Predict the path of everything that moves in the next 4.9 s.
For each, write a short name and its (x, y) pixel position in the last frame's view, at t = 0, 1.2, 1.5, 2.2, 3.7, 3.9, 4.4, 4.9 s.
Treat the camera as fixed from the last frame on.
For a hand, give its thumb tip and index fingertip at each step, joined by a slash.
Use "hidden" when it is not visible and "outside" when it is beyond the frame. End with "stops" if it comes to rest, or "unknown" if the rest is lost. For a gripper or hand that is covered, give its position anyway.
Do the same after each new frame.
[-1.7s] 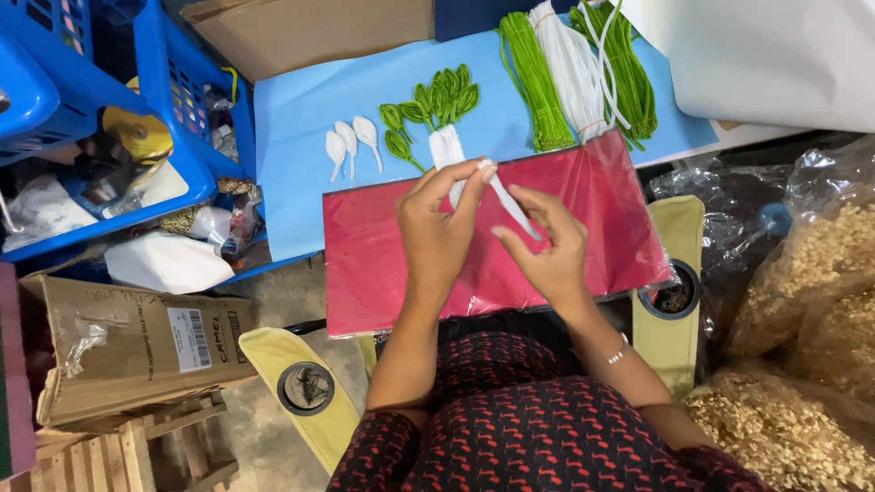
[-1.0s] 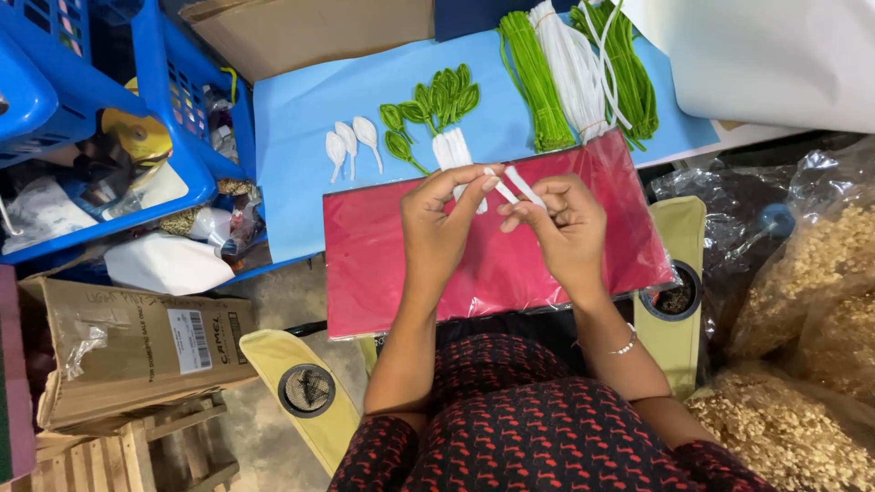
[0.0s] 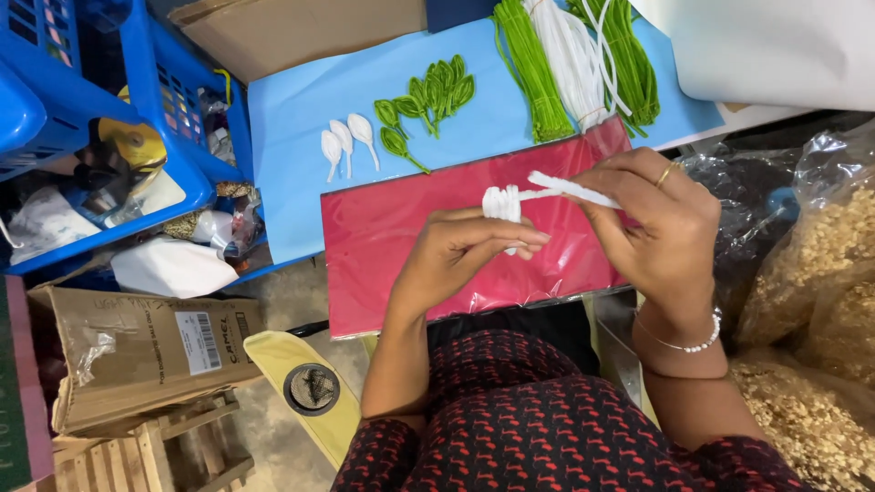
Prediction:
white pipe cleaner petal bundle: (509, 202) (505, 204) (513, 207) (520, 194) (528, 224) (528, 220) (534, 213) (514, 197)
left hand: (518, 243)/(538, 238) (509, 248)/(526, 244) (522, 249)/(541, 248) (524, 231)/(545, 217) (525, 265)/(546, 263) (524, 263)/(543, 262) (523, 262)/(543, 260) (518, 240)/(535, 234)
right hand: (578, 182)/(575, 181) (581, 162)/(572, 163) (604, 176)/(581, 168) (591, 196)/(575, 191) (550, 130)/(531, 145) (570, 116)/(548, 133) (653, 81)/(626, 110) (511, 189)/(499, 169)

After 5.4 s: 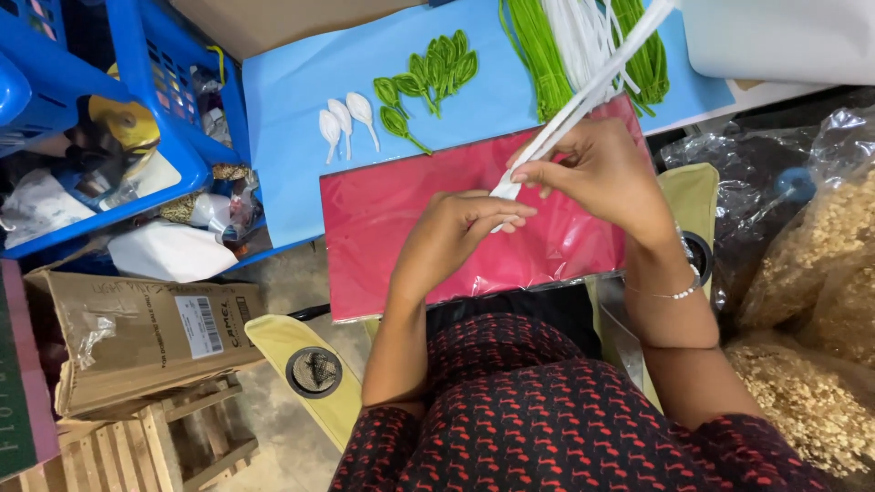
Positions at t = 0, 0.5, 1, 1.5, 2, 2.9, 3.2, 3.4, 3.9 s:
white pipe cleaner petal bundle: (514, 175) (513, 176) (510, 177) (506, 173) (498, 165) (511, 176) (514, 168) (513, 172) (499, 163)
left hand: (510, 219)/(531, 217) (503, 220)/(530, 217) (500, 218)/(525, 217) (503, 215)/(524, 212) (496, 182)/(490, 162) (511, 190)/(507, 176) (510, 179)/(509, 169) (512, 183)/(510, 173) (500, 174)/(497, 162)
right hand: (515, 177)/(515, 161) (518, 175)/(518, 170) (512, 175)/(512, 169) (502, 169)/(509, 161) (501, 161)/(499, 154) (505, 177)/(507, 172) (515, 162)/(514, 157) (512, 166)/(512, 162) (506, 155)/(521, 136)

